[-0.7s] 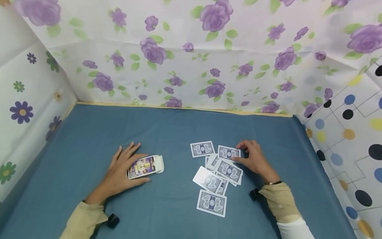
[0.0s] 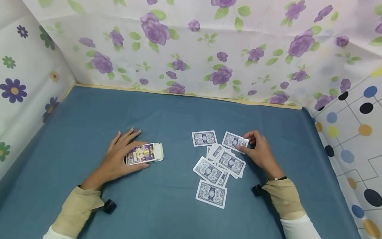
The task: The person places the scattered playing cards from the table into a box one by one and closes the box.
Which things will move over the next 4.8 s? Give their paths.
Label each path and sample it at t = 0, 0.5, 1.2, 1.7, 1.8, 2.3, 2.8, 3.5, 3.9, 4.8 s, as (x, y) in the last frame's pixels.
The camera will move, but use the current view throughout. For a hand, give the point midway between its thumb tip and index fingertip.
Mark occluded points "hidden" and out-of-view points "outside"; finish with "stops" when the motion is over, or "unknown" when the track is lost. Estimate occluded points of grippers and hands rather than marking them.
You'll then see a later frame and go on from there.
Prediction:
purple playing card box: (143, 154) (143, 153) (167, 135) (182, 125) (181, 125) (183, 128) (186, 131) (192, 133) (192, 131) (191, 130)
blue-backed playing card: (235, 142) (235, 143) (225, 128) (213, 126) (213, 128) (213, 132) (216, 134) (208, 134) (205, 131) hidden
left hand: (146, 154) (146, 154) (168, 137) (185, 126) (184, 127) (186, 129) (188, 132) (194, 135) stops
right hand: (238, 141) (239, 139) (232, 124) (220, 120) (218, 122) (219, 127) (220, 128) (207, 126) (207, 124) (214, 122)

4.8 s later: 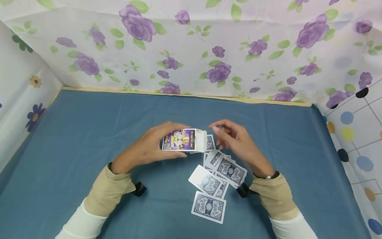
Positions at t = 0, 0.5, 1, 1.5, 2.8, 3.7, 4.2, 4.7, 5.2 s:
purple playing card box: (181, 140) (180, 139) (173, 136) stops
blue-backed playing card: (231, 171) (231, 171) (231, 171) (228, 172) (231, 157) (231, 134) (215, 129) (208, 134) (208, 137)
left hand: (185, 142) (183, 141) (176, 138) stops
right hand: (210, 128) (215, 128) (226, 133) (231, 166) (229, 149) (232, 126) (218, 119) (210, 126) (210, 128)

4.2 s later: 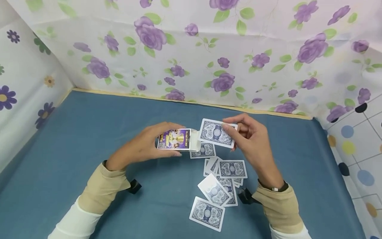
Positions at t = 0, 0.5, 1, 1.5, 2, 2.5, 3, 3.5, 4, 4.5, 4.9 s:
purple playing card box: (176, 139) (176, 138) (176, 139) (176, 141) (178, 142) stops
blue-backed playing card: (218, 133) (211, 138) (210, 141) (209, 141) (202, 145) (202, 148) (200, 146) (198, 145) hidden hidden hidden
left hand: (180, 141) (179, 141) (179, 141) (181, 142) (182, 143) (185, 147) (184, 146) stops
right hand: (221, 124) (213, 131) (213, 133) (211, 132) (205, 134) (199, 135) (197, 137) (196, 138) (193, 143) (203, 136) (221, 132)

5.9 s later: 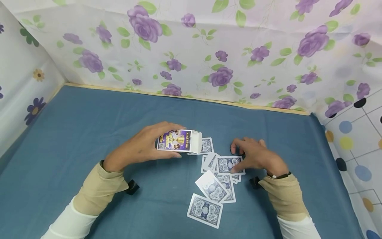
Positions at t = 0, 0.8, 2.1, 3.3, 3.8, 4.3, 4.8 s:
blue-backed playing card: (230, 165) (229, 156) (220, 134) (202, 146) (201, 144) (197, 144) (198, 147)
right hand: (230, 161) (232, 153) (227, 128) (209, 137) (212, 132) (207, 135) (204, 138)

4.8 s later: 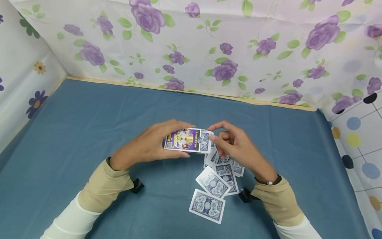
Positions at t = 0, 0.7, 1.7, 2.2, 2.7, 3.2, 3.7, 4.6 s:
blue-backed playing card: (233, 165) (233, 165) (233, 165) (229, 161) (233, 162) (242, 142) (245, 127) (218, 139)
right hand: (207, 134) (204, 137) (210, 131) (226, 152) (237, 159) (241, 143) (242, 126) (219, 136)

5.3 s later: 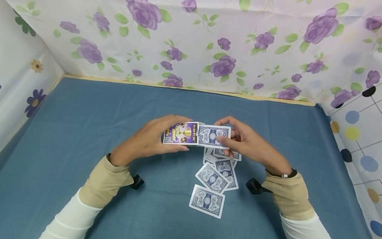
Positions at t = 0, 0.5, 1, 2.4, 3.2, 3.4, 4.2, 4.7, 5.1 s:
purple playing card box: (181, 133) (182, 135) (184, 136) (187, 138) (188, 139) (187, 138) (174, 126) (170, 124) (170, 124)
blue-backed playing card: hidden hidden hidden hidden hidden hidden (200, 138) (201, 138) (210, 122)
left hand: (186, 135) (187, 136) (189, 138) (191, 141) (190, 142) (190, 139) (177, 129) (174, 126) (174, 126)
right hand: (213, 133) (211, 134) (206, 134) (202, 134) (204, 132) (213, 125) (204, 133) (206, 136) (212, 124)

